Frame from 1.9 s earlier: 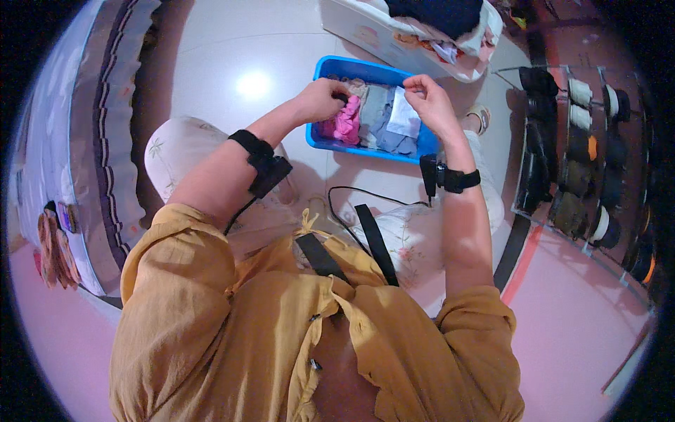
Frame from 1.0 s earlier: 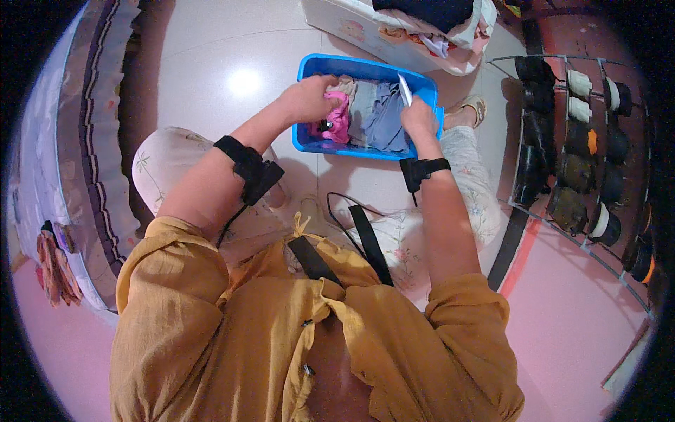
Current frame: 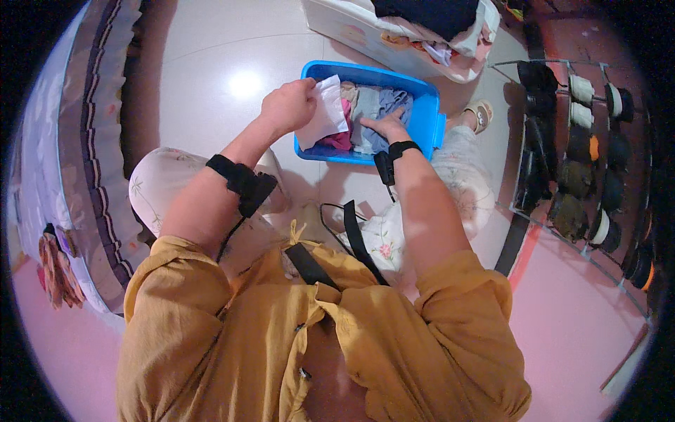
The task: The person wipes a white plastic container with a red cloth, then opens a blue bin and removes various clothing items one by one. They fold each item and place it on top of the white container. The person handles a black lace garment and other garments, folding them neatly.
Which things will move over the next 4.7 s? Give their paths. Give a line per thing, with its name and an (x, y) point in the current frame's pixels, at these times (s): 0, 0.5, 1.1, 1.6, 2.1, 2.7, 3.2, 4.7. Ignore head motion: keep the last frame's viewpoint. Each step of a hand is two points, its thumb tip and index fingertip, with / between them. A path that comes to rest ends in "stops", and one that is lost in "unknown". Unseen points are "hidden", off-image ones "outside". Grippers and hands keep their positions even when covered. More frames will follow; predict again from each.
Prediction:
white folded cloth: (323, 111) (329, 108) (340, 59) outside outside outside outside (489, 15)
bundle of grey and blue-grey garments: (380, 111) (382, 117) (405, 113) outside outside outside outside outside
left hand: (309, 97)/(312, 89) (312, 96)/(316, 89) (311, 49)/(312, 37) outside outside outside outside (363, 31)/(366, 39)
right hand: (360, 123)/(407, 110) (387, 124)/(410, 107) (420, 112)/(418, 95) outside outside outside outside (501, 35)/(495, 35)

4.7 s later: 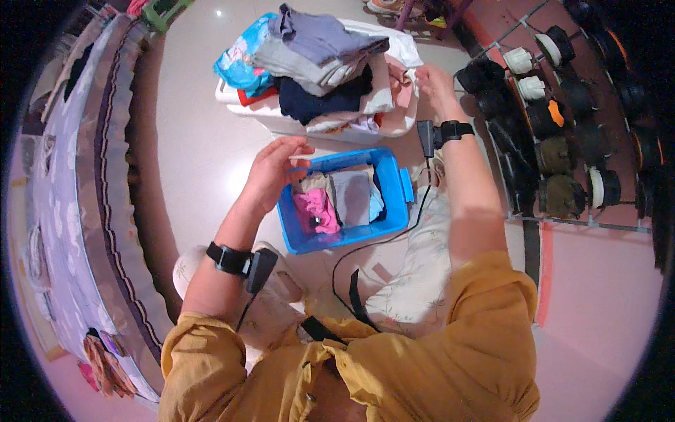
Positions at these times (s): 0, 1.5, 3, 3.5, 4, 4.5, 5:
stack of beige, light blue and grey garments: (355, 197) (351, 196) (307, 202) (318, 199) (303, 199) (293, 87) (305, 37)
left hand: (296, 139)/(305, 141) (318, 260)/(316, 246) (278, 178)/(307, 172) (301, 196)/(315, 182) (286, 185)/(309, 173) (223, 88)/(259, 66) (251, 60)/(263, 51)
right hand: (425, 62)/(421, 65) (347, 196)/(358, 185) (320, 208)/(330, 169) (363, 167)/(359, 168) (320, 197)/(323, 167) (317, 69)/(327, 38) (317, 48)/(334, 11)

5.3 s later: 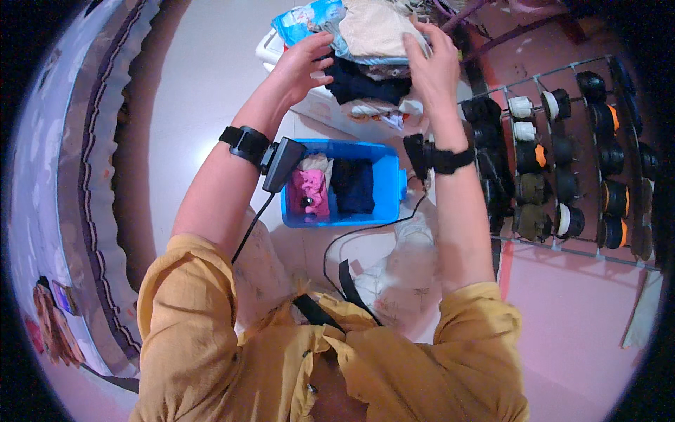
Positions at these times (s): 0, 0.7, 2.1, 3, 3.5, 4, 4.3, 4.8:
stack of beige, light blue and grey garments: (374, 30) hidden (414, 64) stops
navy garment: (353, 186) (352, 185) (354, 185) (310, 138) (307, 126) (305, 126) (303, 137) (307, 142)
left hand: (328, 36)/(328, 35) (318, 113)/(321, 114) (331, 107)/(335, 110) (305, 95)/(308, 93) (299, 75)/(304, 64) (299, 69)/(310, 60) (301, 90)/(309, 82) (305, 91)/(313, 87)
right hand: (404, 38)/(417, 28) (357, 183)/(371, 178) (365, 177)/(366, 175) (354, 128)/(347, 114) (347, 187)/(336, 182) (347, 176)/(344, 172) (361, 167)/(357, 164) (343, 206)/(342, 202)

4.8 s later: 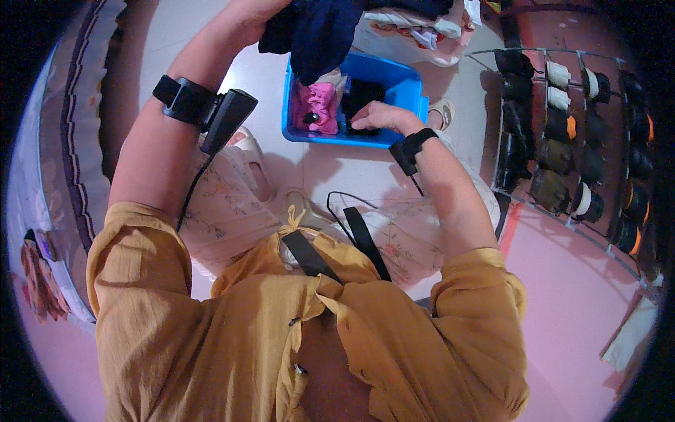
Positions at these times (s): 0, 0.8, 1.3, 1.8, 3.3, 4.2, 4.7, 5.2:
navy garment: (322, 34) (349, 37) (375, 45) (318, 17) (334, 16) (343, 80) (354, 100) (348, 90)
black lace garment: (274, 38) (304, 52) (336, 70) (284, 42) (295, 35) (311, 106) (324, 109) (325, 102)
brown bead bracelet: hidden hidden hidden hidden hidden (382, 85) (376, 74) (377, 61)
left hand: outside outside/(355, 5) (359, 12)/(367, 24) outside outside (355, 71)/(354, 66) (364, 74)/(369, 72) (358, 63)/(364, 69)
right hand: (352, 127)/(352, 123) (386, 37)/(365, 27) (376, 48)/(368, 38) (349, 135)/(348, 128) (347, 143)/(347, 143) (390, 65)/(382, 67) (386, 60)/(374, 59) (364, 69)/(367, 60)

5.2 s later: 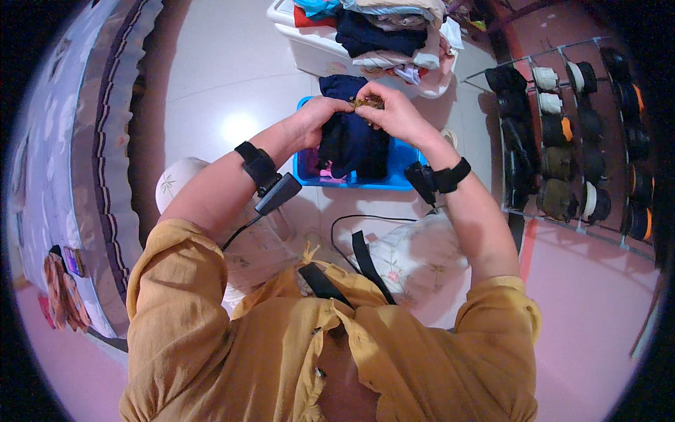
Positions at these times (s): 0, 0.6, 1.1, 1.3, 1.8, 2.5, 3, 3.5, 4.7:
navy garment: (351, 132) (329, 123) (336, 100) (336, 98) (354, 141) (373, 154) stops
brown bead bracelet: (368, 103) (374, 115) (362, 122) (371, 126) hidden hidden hidden hidden hidden
left hand: (352, 107)/(359, 112) (349, 105)/(356, 108) (348, 114)/(352, 118) (349, 118)/(355, 118) (361, 119)/(366, 118) (374, 101)/(369, 83) (358, 119)/(364, 123) (394, 184)/(395, 195) unknown
right hand: (356, 112)/(359, 104) (371, 96)/(366, 110) (363, 120)/(354, 114) (361, 111)/(358, 114) (362, 108)/(356, 104) (436, 128)/(420, 126) (428, 129)/(416, 129) (399, 175)/(385, 179) unknown

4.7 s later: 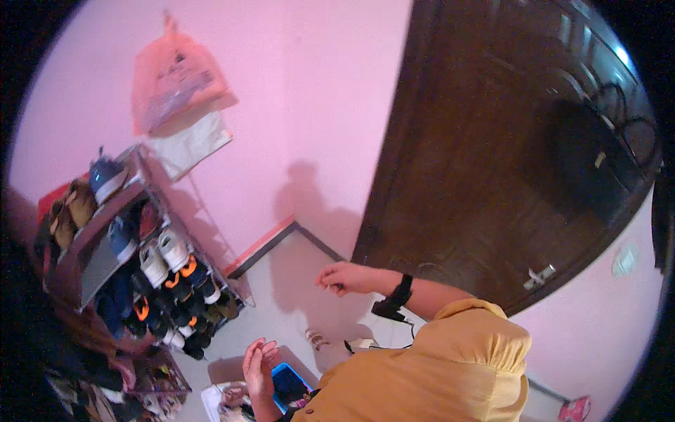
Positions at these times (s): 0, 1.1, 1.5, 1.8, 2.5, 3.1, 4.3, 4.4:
small beige plastic stool: (377, 349) (377, 349) (377, 349) (377, 349) (377, 349) (377, 349) (363, 358) (362, 359)
left hand: (258, 348)/(262, 339) (357, 296)/(362, 292) (337, 308)/(343, 304) (287, 344)/(293, 338) (296, 404)/(297, 399) (381, 377)/(377, 380) (305, 409)/(303, 406) (303, 410)/(302, 407)
right hand: (321, 285)/(318, 285) (600, 74)/(600, 73) (429, 182)/(431, 173) (383, 244)/(382, 236) (323, 349)/(322, 347) (341, 352)/(339, 352) (357, 349)/(351, 357) (356, 350)/(350, 357)

